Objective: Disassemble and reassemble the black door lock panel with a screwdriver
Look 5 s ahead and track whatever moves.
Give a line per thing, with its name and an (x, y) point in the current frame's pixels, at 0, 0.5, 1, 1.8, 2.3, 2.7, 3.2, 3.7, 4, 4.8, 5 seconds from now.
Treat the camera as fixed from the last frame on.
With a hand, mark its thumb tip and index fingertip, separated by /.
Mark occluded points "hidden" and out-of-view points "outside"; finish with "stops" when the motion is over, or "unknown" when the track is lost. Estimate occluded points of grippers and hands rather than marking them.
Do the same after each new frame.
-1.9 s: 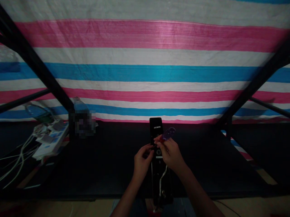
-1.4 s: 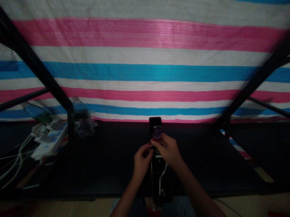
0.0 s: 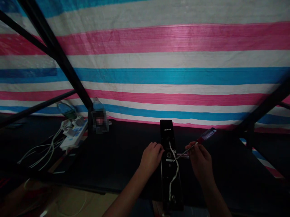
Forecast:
purple-handled screwdriver: (198, 142) (197, 152) (194, 152) stops
right hand: (195, 145)/(192, 145) (195, 152)/(193, 152) (193, 153)/(192, 153) stops

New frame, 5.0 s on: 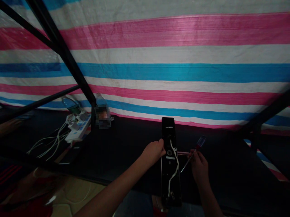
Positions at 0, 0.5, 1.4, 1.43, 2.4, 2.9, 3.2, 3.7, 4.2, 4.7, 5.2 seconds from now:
purple-handled screwdriver: (195, 151) (194, 151) (196, 139) (194, 139) (172, 142) (172, 135) (169, 138) (178, 137) (190, 136) (201, 140) (213, 143)
left hand: (163, 149)/(163, 149) (163, 149)/(163, 148) (162, 150)/(164, 148) (162, 150)/(164, 147) (163, 150)/(163, 147) (163, 148)/(164, 147) (163, 148)/(163, 149) (162, 148)/(164, 147) (163, 150)/(166, 153) (147, 148)/(149, 149) (135, 143)/(136, 139)
right hand: (194, 152)/(192, 151) (193, 151)/(191, 151) (189, 142)/(188, 140) (187, 142)/(186, 140) (169, 144)/(162, 144) (168, 141)/(164, 142) (166, 142)/(164, 141) (174, 140)/(168, 140) (184, 139)/(179, 139) (194, 143)/(191, 141) (207, 146)/(207, 144)

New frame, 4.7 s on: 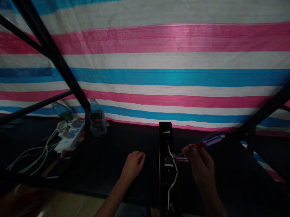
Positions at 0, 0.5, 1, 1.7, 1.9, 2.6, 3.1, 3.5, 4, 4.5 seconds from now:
purple-handled screwdriver: (199, 145) (212, 148) (215, 147) (190, 113) (185, 112) (179, 110) (177, 109) (174, 113) (183, 106) (184, 107)
left hand: (144, 155)/(147, 156) (132, 150)/(133, 145) (131, 153)/(133, 147) (165, 163)/(159, 150) (163, 162)/(158, 150) (166, 164)/(167, 152) (165, 164)/(167, 153) (165, 164)/(167, 154) (167, 166)/(169, 155) (167, 166)/(169, 155)
right hand: (193, 149)/(190, 147) (206, 152)/(206, 149) (209, 150)/(209, 148) (184, 113)/(181, 116) (180, 112)/(177, 115) (175, 112)/(173, 115) (173, 111)/(171, 115) (172, 113)/(171, 114) (179, 109)/(178, 112) (179, 110)/(177, 113)

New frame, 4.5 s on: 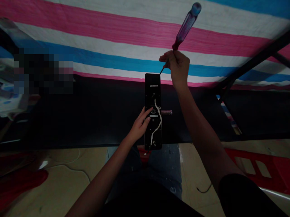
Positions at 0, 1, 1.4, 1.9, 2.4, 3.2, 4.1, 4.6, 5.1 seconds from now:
purple-handled screwdriver: (177, 44) (176, 40) (174, 40) (172, 41) (172, 43) (175, 43) (178, 102) (184, 110) (183, 111)
right hand: (169, 48)/(165, 56) (169, 44)/(166, 50) (168, 44)/(166, 50) (165, 49)/(165, 51) (164, 51)/(166, 54) (166, 50)/(168, 54) (173, 104)/(171, 104) (183, 110)/(183, 114) (181, 111)/(182, 113)

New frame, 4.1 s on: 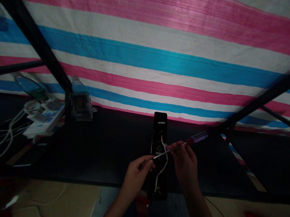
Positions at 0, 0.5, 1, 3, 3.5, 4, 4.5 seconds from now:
purple-handled screwdriver: (185, 143) (192, 152) (192, 150) (186, 143) (189, 148) (203, 147) (205, 147)
left hand: (153, 160)/(156, 158) (122, 139)/(121, 138) outside unknown
right hand: (181, 145)/(179, 144) (190, 149)/(190, 154) (188, 149)/(189, 152) (187, 149)/(188, 151) (186, 149)/(187, 153) (187, 146)/(187, 145) (158, 131)/(156, 129)

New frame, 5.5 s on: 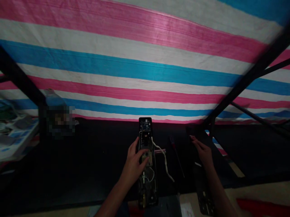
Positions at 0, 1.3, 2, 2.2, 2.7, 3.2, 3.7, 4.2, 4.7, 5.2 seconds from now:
black lock cover plate: (201, 168) (190, 160) stops
thick white cable: (164, 157) (164, 157) (164, 157) (164, 157) (164, 157) (164, 157) (164, 157) (164, 157) (165, 163) (156, 153)
small metal lock fitting: (147, 159) (133, 173) (131, 171) stops
thin white wire: (140, 137) (140, 137) (139, 149) (140, 150) (136, 149) (141, 147) (139, 154) (140, 147) stops
left hand: (146, 156)/(148, 151) (132, 169)/(135, 165) (141, 178)/(143, 166) (139, 179)/(141, 164) (138, 178)/(143, 165) (139, 178)/(143, 164) (139, 178)/(143, 163) stops
right hand: (193, 142)/(192, 139) (165, 153)/(163, 149) (144, 134)/(142, 131) (141, 131)/(139, 132) (135, 138)/(130, 136) (143, 145)/(141, 145) (137, 139)/(135, 141) (150, 135)/(149, 130) (151, 134)/(150, 132) (151, 133)/(150, 135)

